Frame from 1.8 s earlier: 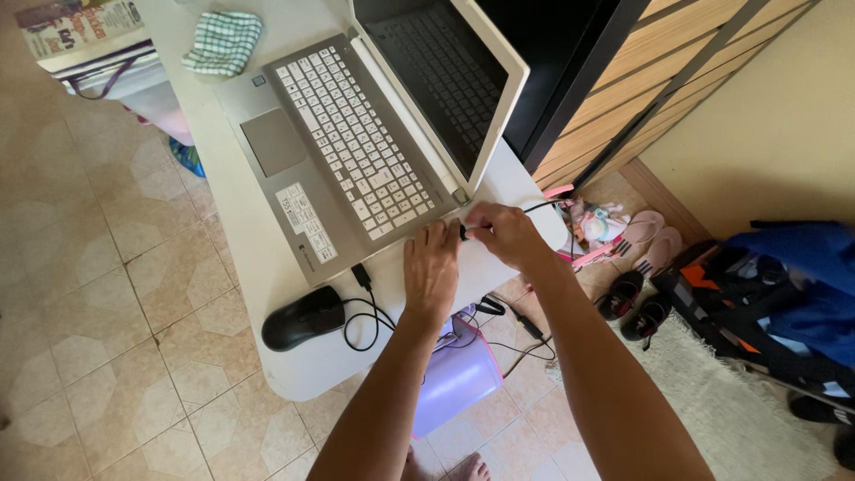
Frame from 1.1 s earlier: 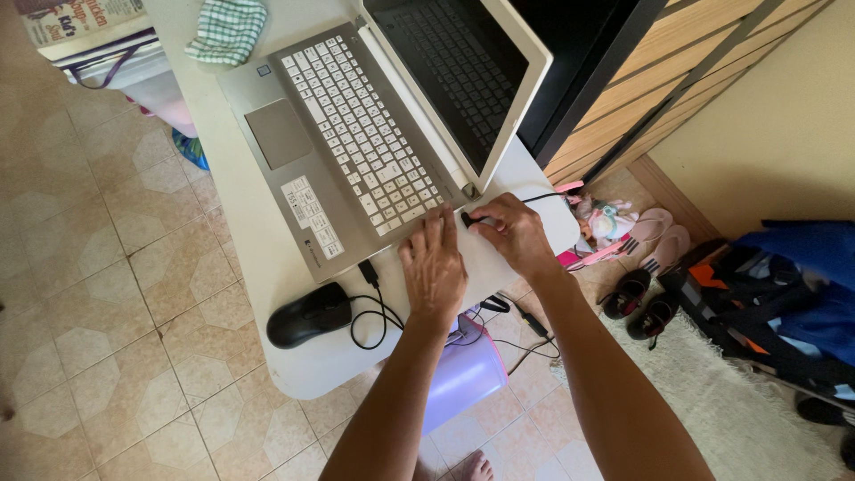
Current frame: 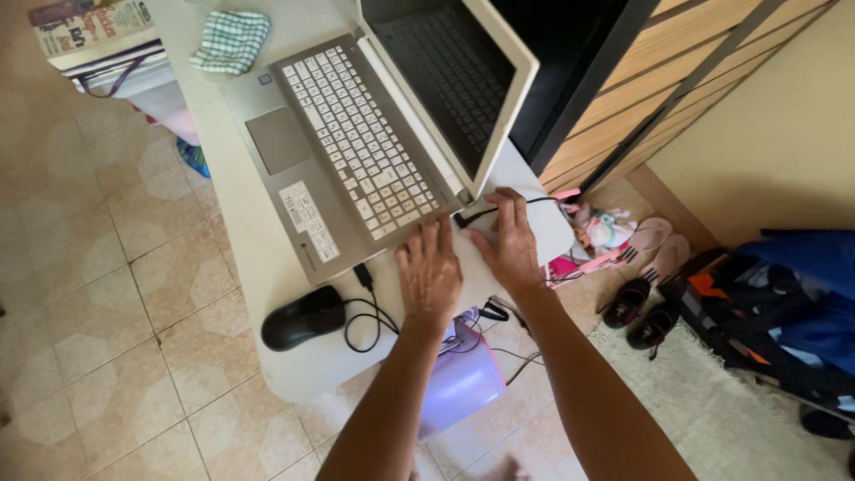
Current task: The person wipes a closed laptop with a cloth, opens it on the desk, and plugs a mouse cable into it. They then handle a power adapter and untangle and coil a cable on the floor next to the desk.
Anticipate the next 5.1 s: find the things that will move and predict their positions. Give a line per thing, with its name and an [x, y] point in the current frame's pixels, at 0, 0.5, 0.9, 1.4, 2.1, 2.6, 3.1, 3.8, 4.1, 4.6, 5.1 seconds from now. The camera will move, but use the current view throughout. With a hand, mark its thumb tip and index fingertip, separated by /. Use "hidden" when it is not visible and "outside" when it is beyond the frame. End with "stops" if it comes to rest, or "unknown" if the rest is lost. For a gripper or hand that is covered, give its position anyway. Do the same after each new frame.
beige bundled extension cord: hidden hidden [474, 275] [474, 275] [474, 275] [474, 275] [474, 275] [492, 284] [521, 300] [505, 286] [506, 302]
lavender backpack with pink trim: [454, 381] [454, 381] [454, 381] [433, 392] [385, 398] [389, 413] stops
left hand: [449, 247]/[441, 209] [515, 308]/[521, 298] [497, 336]/[496, 328] [496, 309]/[486, 295] [450, 292]/[448, 275] [464, 283]/[452, 268] [455, 297]/[448, 291] [502, 293]/[515, 287] [472, 296]/[468, 270] [457, 296]/[456, 290] [464, 270]/[469, 273]
right hand: [469, 230]/[490, 198] [542, 274]/[544, 266] [522, 314]/[517, 303] [487, 351]/[481, 341] [453, 331]/[443, 315] [465, 280]/[457, 261] [485, 288]/[482, 272] [524, 305]/[507, 274] [545, 287]/[533, 285] [540, 282]/[533, 272] [516, 284]/[514, 266]

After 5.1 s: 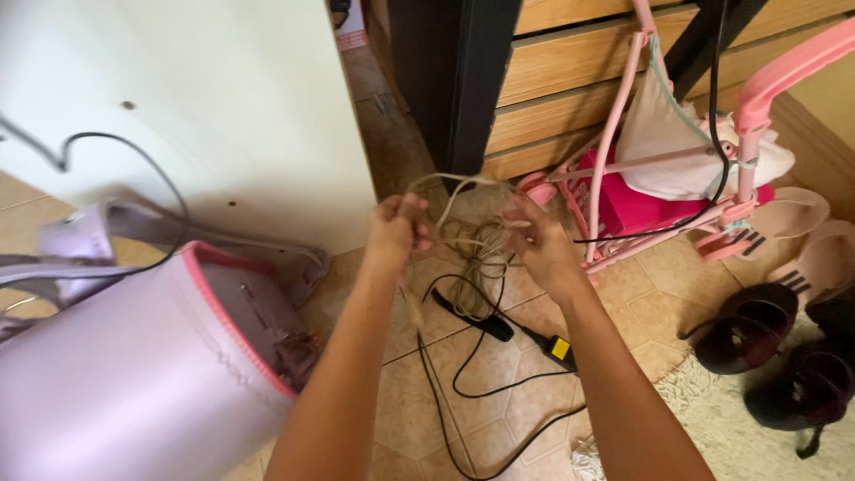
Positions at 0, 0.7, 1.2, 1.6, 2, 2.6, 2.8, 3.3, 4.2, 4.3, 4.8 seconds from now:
black power adapter with cable: [562, 353] [562, 353] [562, 353] [559, 371] [578, 390] [553, 374] [555, 382] [524, 433] [491, 386] [491, 383] [506, 363]
beige bundled extension cord: [473, 251] [469, 277] [475, 280] [470, 287] [484, 299] [464, 287] [478, 291] [479, 302] [476, 316] [476, 312] [469, 341]
left hand: [413, 194]/[426, 204] [379, 229]/[396, 231] [492, 324]/[495, 300] [434, 292]/[421, 266] [426, 296]/[415, 269] [453, 312]/[438, 280] [463, 308]/[452, 278] [421, 276]/[447, 270] [413, 297]/[445, 271] [423, 296]/[450, 272] [447, 305]/[444, 269]
right hand: [509, 235]/[510, 201] [445, 354]/[430, 336] [510, 296]/[495, 279] [548, 356]/[549, 339] [453, 371]/[457, 362] [578, 370]/[599, 374] [581, 349]/[602, 342] [563, 271]/[569, 262] [461, 334]/[466, 320] [460, 331]/[463, 319] [499, 321]/[505, 316]

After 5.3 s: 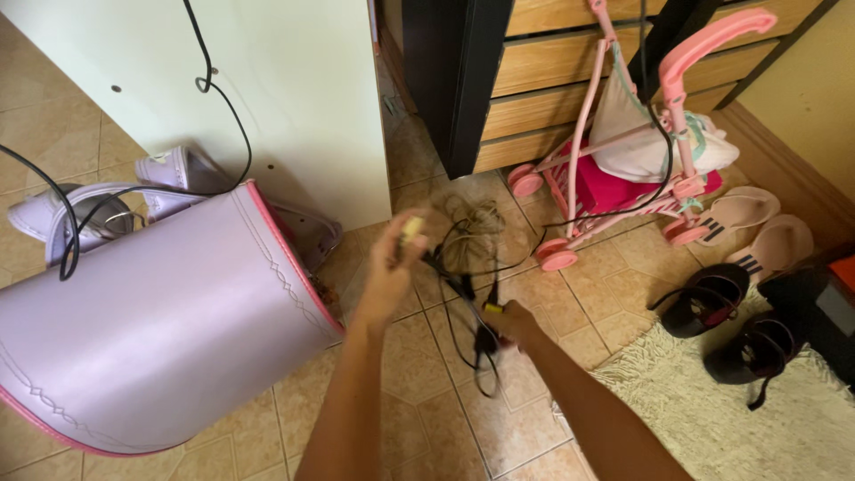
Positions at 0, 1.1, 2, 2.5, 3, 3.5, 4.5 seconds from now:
black power adapter with cable: [490, 329] [582, 241] [612, 248] [482, 344] [459, 369] [440, 372] [467, 362]
left hand: [425, 241]/[425, 216] [353, 276]/[334, 242] [455, 266]/[455, 258] [359, 192]/[369, 171] [326, 218]/[329, 190] [358, 242]/[341, 212] [373, 229]/[369, 236]
right hand: [482, 312]/[498, 318] [563, 248]/[558, 218] [582, 239]/[577, 220] [478, 312]/[471, 320] [465, 341]/[471, 367] [490, 310]/[493, 300] [493, 251]/[506, 228]

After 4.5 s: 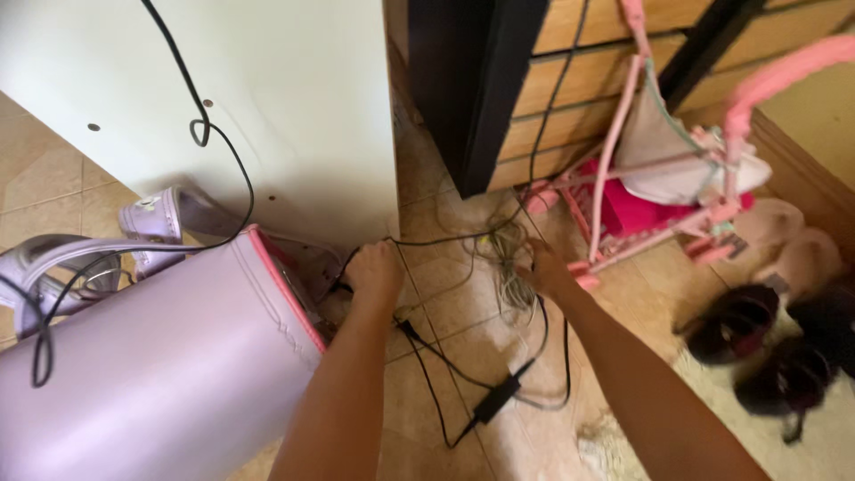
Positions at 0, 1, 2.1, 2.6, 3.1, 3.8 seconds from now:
black power adapter with cable: [497, 398] [493, 408] [484, 410] [483, 408] [484, 417] [484, 417]
beige bundled extension cord: [508, 265] [509, 240] [490, 227] [482, 228] [482, 232] [481, 223]
left hand: [388, 255]/[384, 261] [486, 260]/[494, 260] [425, 196]/[434, 192] [421, 197]/[431, 201] [449, 217]/[442, 205] [501, 264]/[468, 254]
right hand: [514, 268]/[527, 242] [531, 264]/[535, 237] [533, 291]/[538, 270] [517, 298]/[531, 332] [500, 279]/[521, 269] [510, 279]/[500, 249]

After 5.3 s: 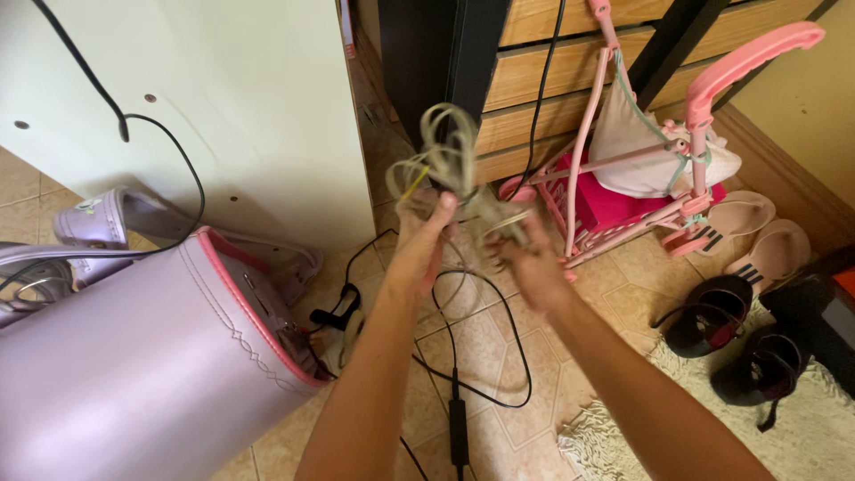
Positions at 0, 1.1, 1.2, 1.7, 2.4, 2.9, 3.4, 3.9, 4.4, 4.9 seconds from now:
beige bundled extension cord: [461, 194] [482, 228] [481, 231] [471, 237] [518, 199] [477, 225] [459, 226] stops
left hand: [448, 200]/[415, 189] [437, 224]/[440, 220] [422, 207]/[430, 211] [406, 160]/[413, 152] [444, 280]/[444, 286] [437, 195]/[449, 207] [429, 183]/[424, 189] [472, 232]/[477, 222] [475, 236]/[462, 223] [471, 226]/[474, 223]
right hand: [498, 252]/[497, 214] [495, 258]/[477, 237] [498, 257]/[478, 237] [480, 259]/[477, 244] [539, 200]/[505, 192] [472, 254]/[469, 216] [454, 261]/[445, 238] [461, 255]/[454, 229] [477, 227]/[476, 214] [490, 218]/[486, 217]

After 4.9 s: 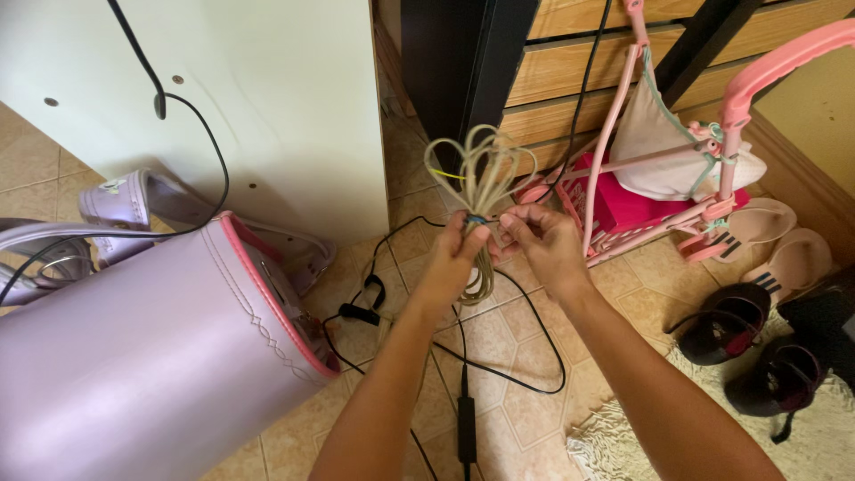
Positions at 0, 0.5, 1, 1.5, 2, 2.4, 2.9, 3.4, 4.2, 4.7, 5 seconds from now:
beige bundled extension cord: [476, 220] [469, 221] [473, 223] [476, 223] [472, 224] [474, 224] [479, 221] [477, 219] [478, 221] [485, 222] [495, 229]
left hand: [487, 227]/[490, 224] [462, 222]/[473, 234] [465, 223]/[484, 226] [466, 222]/[485, 217] [460, 220]/[479, 221] [464, 220]/[480, 227] [473, 223]/[489, 217] [468, 219]/[484, 223] [472, 218]/[489, 208] [476, 225]/[489, 210] [492, 237]/[478, 196]
right hand: [506, 219]/[502, 219] [510, 214]/[507, 212] [489, 231]/[486, 225] [512, 216]/[497, 225] [497, 234]/[490, 219] [496, 228]/[493, 223] [506, 222]/[500, 233] [505, 239]/[507, 221] [499, 235]/[496, 219] [506, 226]/[504, 230] [509, 237]/[509, 235]

